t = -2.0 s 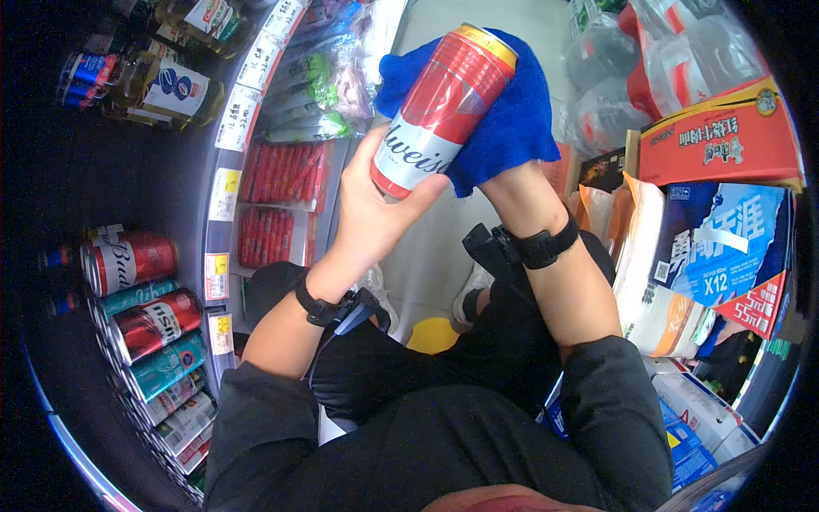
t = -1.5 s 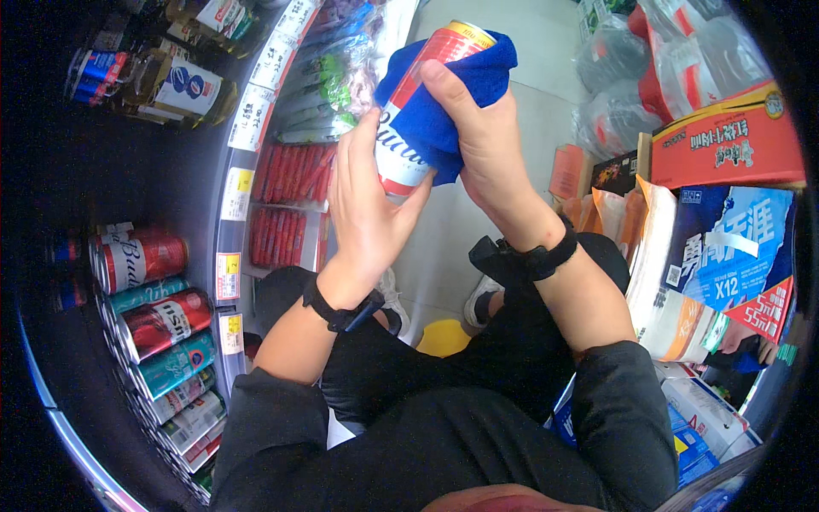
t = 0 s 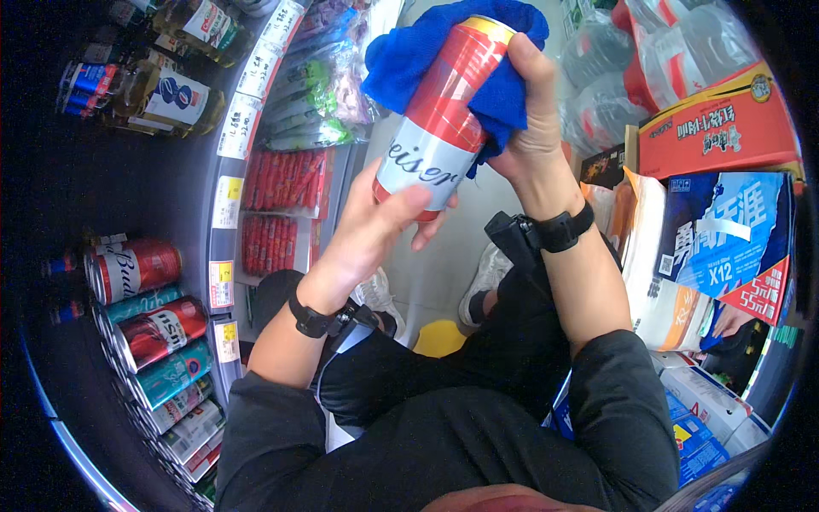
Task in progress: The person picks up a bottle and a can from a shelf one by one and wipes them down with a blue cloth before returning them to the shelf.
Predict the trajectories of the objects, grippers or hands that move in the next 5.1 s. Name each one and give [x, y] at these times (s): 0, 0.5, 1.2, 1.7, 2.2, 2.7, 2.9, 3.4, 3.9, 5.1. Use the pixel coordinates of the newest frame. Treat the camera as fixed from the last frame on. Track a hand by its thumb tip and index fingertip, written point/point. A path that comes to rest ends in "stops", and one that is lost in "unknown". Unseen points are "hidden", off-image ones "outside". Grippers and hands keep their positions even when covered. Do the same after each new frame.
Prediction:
red Budweiser can: [444, 118] [420, 109] [467, 100] [443, 97] [435, 82] [410, 65] [392, 68] [341, 135] [336, 176] [317, 146]
blue cloth: [461, 77] [446, 86] [483, 75] [458, 79] [454, 88] [428, 105] [429, 85] [380, 143] [384, 232] [381, 172]
left hand: [421, 177]/[447, 152] [426, 169]/[372, 113] [393, 150]/[460, 170] [434, 178]/[431, 145] [432, 171]/[391, 111] [413, 171]/[399, 121] [363, 128]/[357, 95] [318, 104]/[321, 90] [264, 114]/[307, 89] [293, 117]/[312, 87]
right hand: [528, 27]/[455, 20] [449, 43]/[436, 36] [532, 32]/[469, 19] [454, 46]/[437, 32] [404, 78]/[419, 44] [373, 114]/[396, 73] [382, 116]/[417, 71] [361, 178]/[392, 136] [363, 207]/[340, 178] [357, 210]/[373, 163]

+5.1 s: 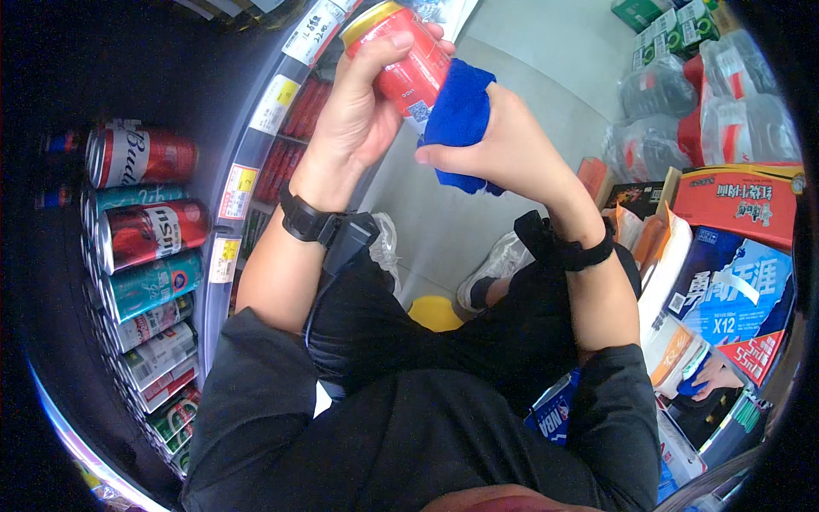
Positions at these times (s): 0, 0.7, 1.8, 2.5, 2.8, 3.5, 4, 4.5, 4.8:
red Budweiser can: [409, 72] [419, 76] [464, 73] [445, 75] [442, 80] [442, 93] [455, 73] [468, 83] [466, 80]
blue cloth: [461, 122] [470, 174] [569, 76] [528, 94] [515, 119] [501, 152] [519, 99] [540, 98] [525, 99]
left hand: [402, 31]/[420, 15] [339, 6]/outside [404, 15]/[437, 41] [380, 26]/[397, 36] [405, 57]/[395, 33] [393, 63]/[395, 39] [391, 44]/[428, 57] [449, 83]/[484, 127] [443, 77]/[481, 117]
right hand: [428, 150]/[451, 112] [487, 57]/[419, 66] [529, 91]/[538, 39] [556, 48]/[507, 47] [545, 41]/[501, 52] [504, 62]/[460, 80] [563, 41]/[513, 29] [533, 104]/[487, 48] [517, 68]/[497, 40]

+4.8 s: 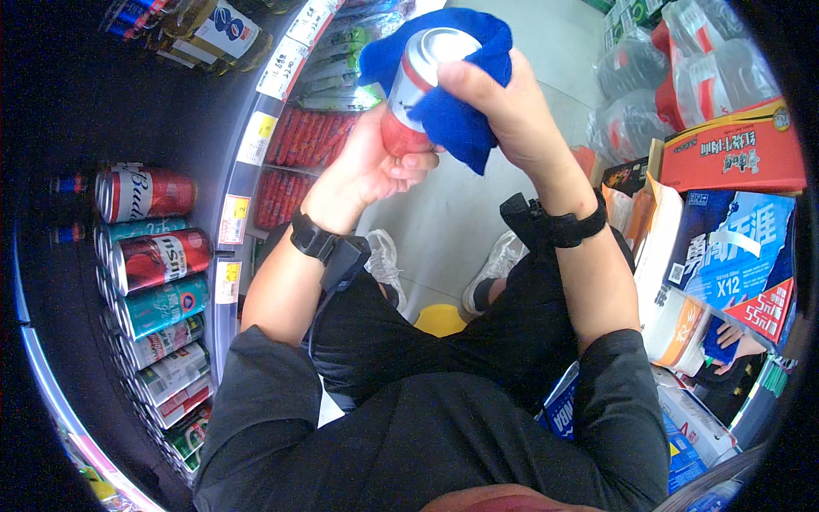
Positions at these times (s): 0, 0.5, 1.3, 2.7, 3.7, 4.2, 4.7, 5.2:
red Budweiser can: [422, 90] [424, 90] [413, 100] [404, 96] [393, 90] [388, 94] [400, 82] [404, 81]
blue cloth: [458, 95] [461, 93] [457, 73] [455, 95] [450, 90] [436, 83] [452, 76] [434, 113]
left hand: [402, 90]/[441, 122] [410, 94]/[446, 121] [362, 76]/[406, 84] [359, 72]/[397, 85] [354, 67]/[383, 79] [345, 63]/[381, 79] [356, 71]/[395, 80] [353, 70]/[394, 69]
right hand: [438, 69]/[426, 47] [467, 101]/[430, 70] [461, 54]/[449, 38] [448, 95]/[420, 72] [449, 87]/[421, 59] [432, 66]/[415, 54] [460, 55]/[441, 37] [391, 156]/[385, 68]

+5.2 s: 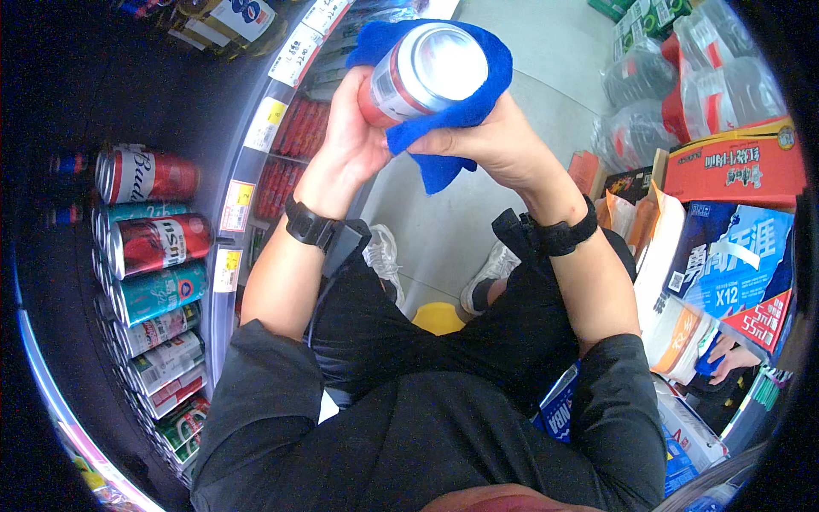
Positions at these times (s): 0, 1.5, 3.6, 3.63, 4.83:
red Budweiser can: [420, 77] [393, 62] [384, 56] [386, 58] [397, 64]
blue cloth: [454, 109] [459, 115] [441, 82] [442, 82] [487, 43]
left hand: [370, 62]/[411, 64] [453, 91]/[431, 35] [422, 76]/[384, 41] [424, 77]/[387, 41] [429, 81]/[397, 30]
right hand: [410, 149]/[406, 61] [478, 52]/[442, 54] [411, 109]/[422, 58] [411, 108]/[423, 56] [550, 40]/[518, 10]

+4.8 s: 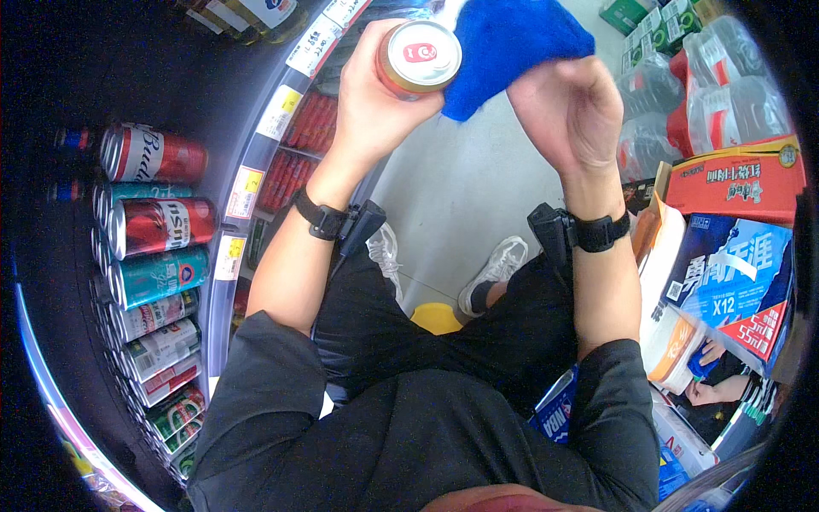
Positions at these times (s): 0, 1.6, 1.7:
red Budweiser can: [417, 60] [443, 94] [443, 94]
blue cloth: [509, 46] [463, 104] [465, 104]
left hand: [447, 79]/[420, 27] [459, 104]/[453, 58] [459, 103]/[453, 59]
right hand: [570, 48]/[542, 17] [475, 74]/[453, 47] [478, 73]/[455, 46]

